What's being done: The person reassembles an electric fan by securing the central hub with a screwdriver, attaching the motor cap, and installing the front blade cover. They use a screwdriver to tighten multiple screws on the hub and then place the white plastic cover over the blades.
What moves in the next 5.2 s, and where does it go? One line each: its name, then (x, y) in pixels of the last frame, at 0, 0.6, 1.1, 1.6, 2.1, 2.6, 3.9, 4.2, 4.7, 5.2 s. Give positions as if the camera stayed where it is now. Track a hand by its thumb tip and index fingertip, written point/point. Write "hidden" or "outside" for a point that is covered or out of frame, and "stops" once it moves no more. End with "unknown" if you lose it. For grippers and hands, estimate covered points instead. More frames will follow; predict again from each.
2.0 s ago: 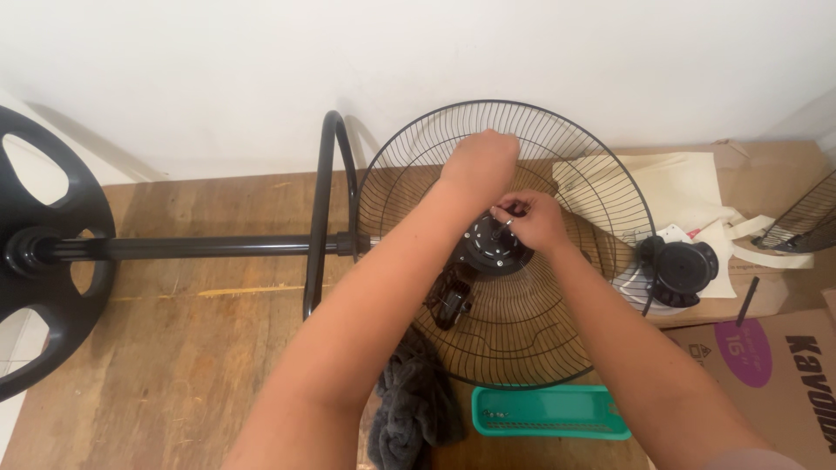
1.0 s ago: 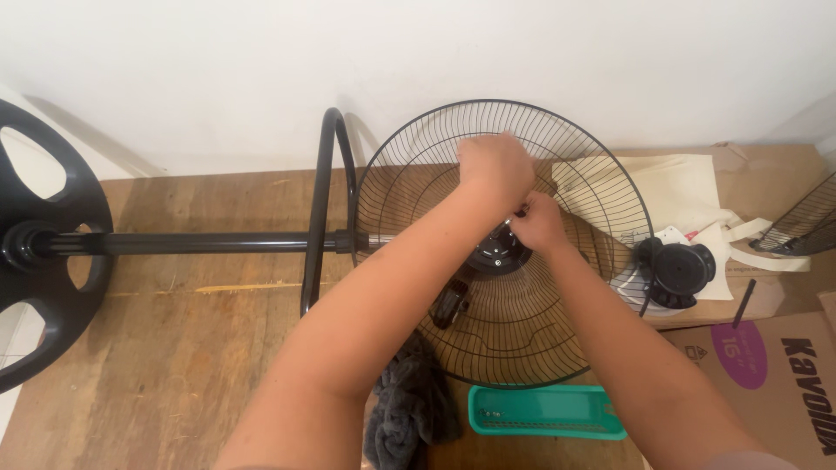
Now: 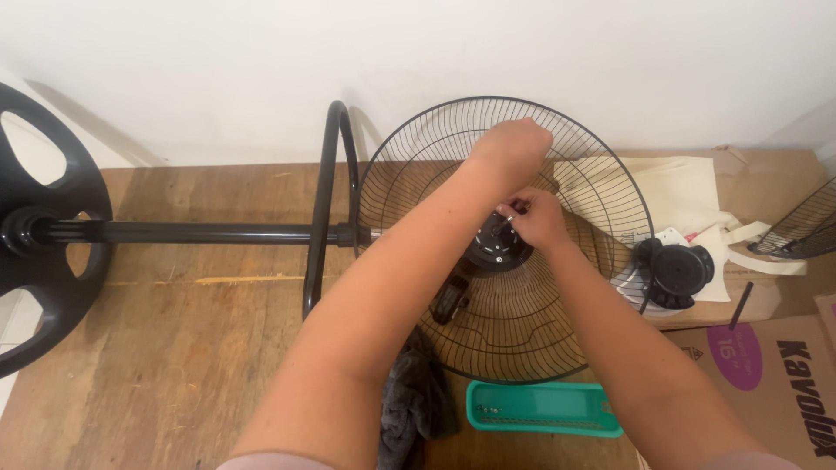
orange-handled screwdriver: hidden hidden hidden hidden hidden hidden (553, 253) (605, 365) (576, 352) (558, 345)
left hand: (524, 153)/(522, 158) (520, 155)/(518, 158) (515, 169)/(510, 172) (512, 178)/(506, 169) (518, 166)/(521, 161) (525, 161)/(523, 163) (525, 272)/(526, 275) (580, 376)/(579, 375) (542, 352)/(532, 329) (540, 352)/(529, 324)
right hand: (499, 211)/(502, 204) (500, 210)/(502, 201) (505, 211)/(508, 201) (503, 211)/(508, 202) (500, 210)/(507, 203) (505, 212)/(511, 200) (579, 266)/(580, 255) (667, 316)/(658, 306) (617, 324)/(603, 325) (584, 333)/(583, 329)

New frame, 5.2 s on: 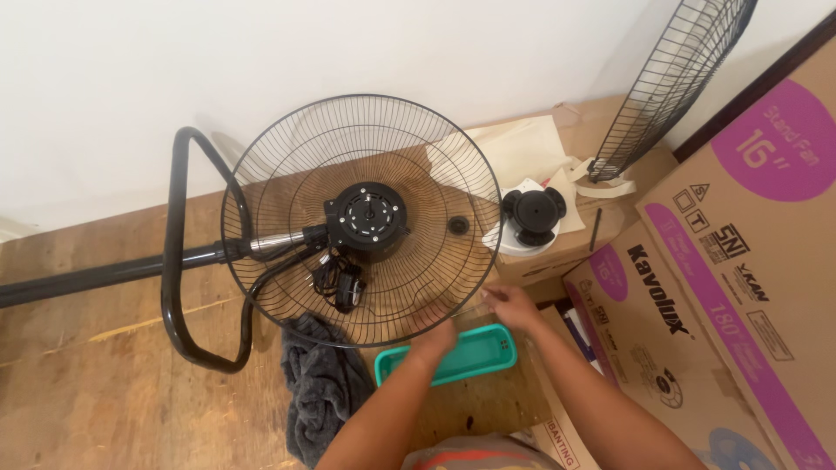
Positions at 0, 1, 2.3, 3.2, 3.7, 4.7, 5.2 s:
orange-handled screwdriver: (460, 309) (434, 327) stops
black plastic blade hub: (534, 211) (535, 202) (375, 195) (383, 200) (367, 195) stops
left hand: (449, 321)/(437, 299) (549, 247)/(539, 238) (356, 193)/(335, 177) (366, 202)/(341, 186) (382, 189)/(357, 186) (511, 292)/(484, 247) (493, 255)/(463, 233)
right hand: (481, 293)/(483, 291) (513, 230)/(564, 194) (354, 230)/(390, 175) (363, 234)/(399, 181) (420, 210)/(429, 195) (487, 239)/(482, 207) (471, 238)/(476, 219)

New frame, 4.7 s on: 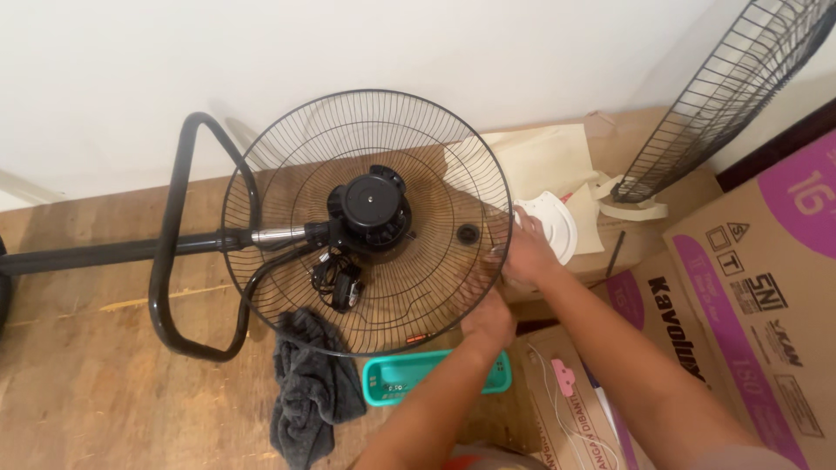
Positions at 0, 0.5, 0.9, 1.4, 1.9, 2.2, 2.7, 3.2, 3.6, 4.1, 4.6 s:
black plastic blade hub: (371, 202) (371, 202) (371, 202) (371, 202) (379, 199) (386, 198) stops
small black cap nut: (466, 234) (466, 234) (470, 232) (535, 218) (514, 199) (406, 200) (372, 194) (360, 197) (362, 191) (360, 190) (348, 200)
left hand: (506, 315)/(482, 265) (493, 273)/(464, 247) (498, 277)/(478, 244) (566, 375)/(557, 365) (348, 209)/(328, 216) (356, 208)/(311, 192) (352, 212)/(319, 196) (329, 212)/(326, 206) (334, 213)/(337, 216) stops
right hand: (488, 256)/(487, 222) (473, 251)/(482, 231) (475, 244)/(476, 230) (534, 219)/(538, 211) (511, 205)/(523, 200) (399, 218)/(414, 189) (377, 211)/(370, 183) (378, 198)/(353, 199) (345, 193)/(391, 196) (346, 203)/(374, 192) (335, 226)/(318, 184)

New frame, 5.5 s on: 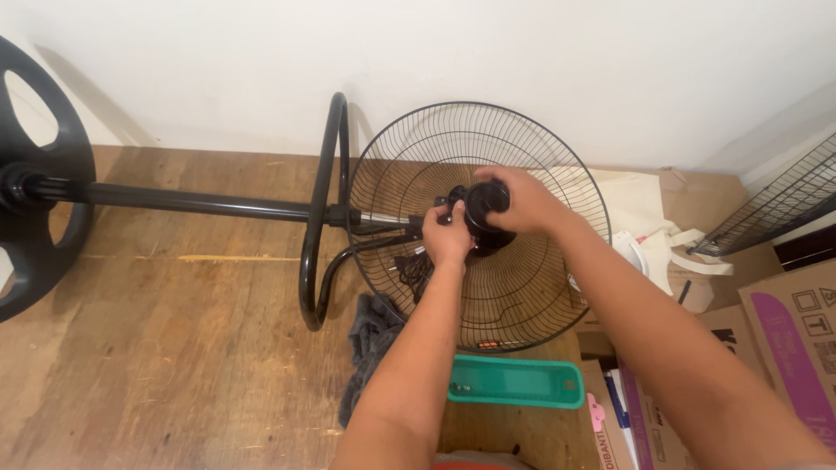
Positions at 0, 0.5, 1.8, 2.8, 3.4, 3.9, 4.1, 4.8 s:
orange-handled screwdriver: (496, 343) (496, 343) hidden (518, 338) (567, 343) hidden hidden hidden
left hand: (462, 202)/(455, 211) (461, 202)/(452, 213) (481, 214)/(454, 217) (512, 337)/(490, 319) (550, 356)/(547, 339) (510, 340)/(507, 321) (501, 343)/(492, 321) (518, 338)/(504, 320)
right hand: (482, 217)/(482, 179) (491, 218)/(482, 186) (514, 221)/(523, 189) (560, 342)/(558, 338) (604, 333)/(601, 326) (619, 297)/(632, 301) (615, 290)/(644, 295) (641, 298)/(642, 303)

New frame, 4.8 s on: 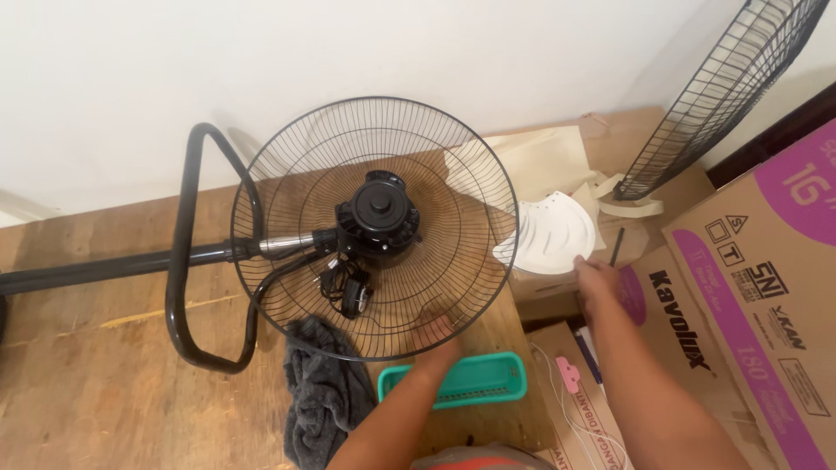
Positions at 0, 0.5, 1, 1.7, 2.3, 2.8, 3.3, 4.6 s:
white fan blade: (554, 235) (595, 240) (471, 265) (426, 278) (414, 281) stops
left hand: (463, 328)/(449, 312) (525, 382)/(510, 363) (430, 252)/(417, 249) (408, 252)/(404, 247) (399, 248)/(401, 246) (389, 245)/(389, 246) (390, 245)/(391, 247) (392, 253)/(386, 246)
right hand: (578, 261)/(581, 265) (605, 276)/(602, 275) (511, 284)/(511, 282) (416, 220)/(417, 210) (414, 223)/(420, 220) (404, 233)/(417, 225) (411, 234)/(416, 233) (430, 400)/(431, 395)

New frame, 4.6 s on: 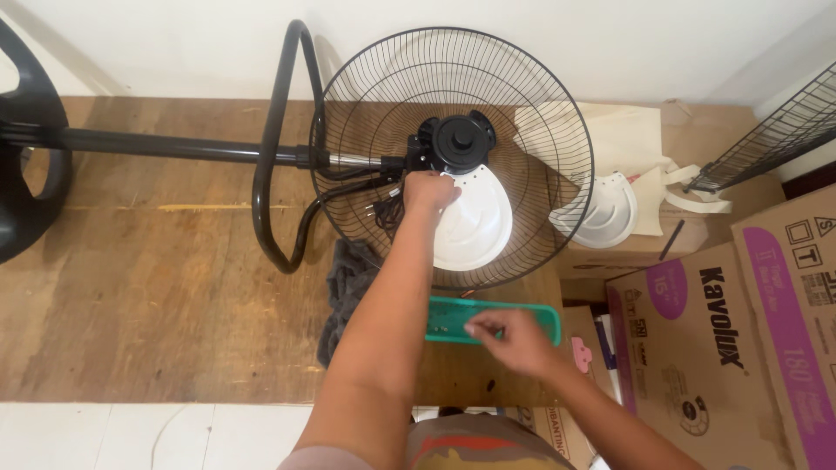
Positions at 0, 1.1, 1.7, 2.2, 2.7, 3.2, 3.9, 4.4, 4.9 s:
right hand: (470, 330)/(469, 327) (446, 316)/(450, 314) (449, 323)/(452, 318) (451, 328)/(453, 324) (454, 334)/(458, 328) (450, 331)/(458, 323) (466, 329)/(462, 324) (457, 327)/(460, 321) (469, 329)/(478, 322)

